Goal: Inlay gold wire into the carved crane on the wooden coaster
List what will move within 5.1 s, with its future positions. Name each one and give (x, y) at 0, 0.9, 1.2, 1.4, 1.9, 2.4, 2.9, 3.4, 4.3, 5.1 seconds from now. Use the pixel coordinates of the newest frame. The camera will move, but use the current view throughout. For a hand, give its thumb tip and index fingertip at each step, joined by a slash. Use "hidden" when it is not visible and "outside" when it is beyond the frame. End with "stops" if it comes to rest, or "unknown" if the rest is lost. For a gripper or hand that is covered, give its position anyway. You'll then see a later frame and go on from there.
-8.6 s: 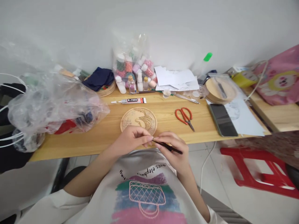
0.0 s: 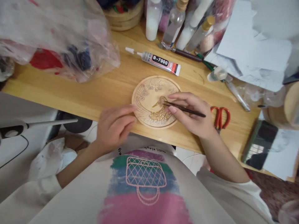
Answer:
black tweezers: (185, 110) (184, 118) (184, 118) (184, 118) (185, 116) (184, 117) (184, 117) (184, 117) (191, 106) (191, 106)
left hand: (131, 118)/(134, 119) (138, 117)/(142, 117) (139, 116)/(142, 116) (138, 117)/(141, 116) (139, 116)/(142, 116) (139, 116)/(142, 117) (138, 116)/(142, 116) (138, 117)/(143, 118) (164, 136)/(162, 125) (163, 135)/(162, 119)
right hand: (169, 110)/(166, 102) (172, 120)/(169, 121) (172, 121)/(168, 122) (172, 121)/(168, 122) (172, 120)/(169, 119) (172, 121)/(169, 121) (173, 121)/(168, 121) (172, 122)/(168, 122) (174, 111)/(176, 107) (174, 110)/(176, 108)

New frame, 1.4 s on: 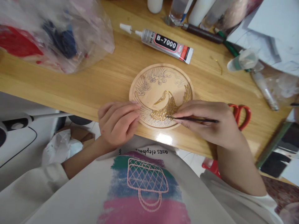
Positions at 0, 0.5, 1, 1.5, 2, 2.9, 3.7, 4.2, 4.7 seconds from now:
black tweezers: (193, 119) (194, 117) (194, 118) (193, 118) (193, 118) (204, 105) stops
left hand: (137, 115)/(141, 115) (138, 115)/(141, 115) (138, 115)/(141, 116) (137, 115)/(142, 115) (137, 115)/(143, 117) (166, 139)/(165, 125) (166, 137)/(165, 118) (161, 131)/(165, 114) (165, 136)/(167, 118)
right hand: (178, 122)/(173, 123) (177, 120)/(174, 120) (178, 122)/(174, 123) (179, 123)/(172, 123) (178, 123)/(173, 124) (181, 110)/(183, 106) stops

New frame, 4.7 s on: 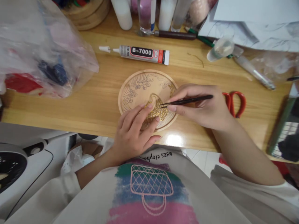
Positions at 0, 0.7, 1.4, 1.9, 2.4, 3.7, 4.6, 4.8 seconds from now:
left hand: (161, 137)/(159, 119) (154, 133)/(156, 119) (147, 132)/(151, 119) (151, 132)/(152, 118) (151, 131)/(151, 118) (153, 132)/(154, 119) (147, 131)/(150, 119) (148, 132)/(152, 120)

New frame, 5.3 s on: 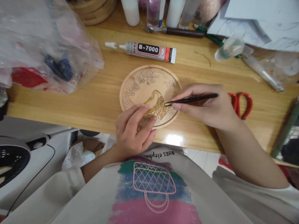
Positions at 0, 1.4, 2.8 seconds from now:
black tweezers: (192, 100) (191, 100) (197, 91)
left hand: (153, 129)/(157, 119) (156, 128)/(158, 117) (149, 116)/(141, 116)
right hand: (170, 108)/(173, 104) (170, 108)/(173, 104) (179, 97)/(180, 94)

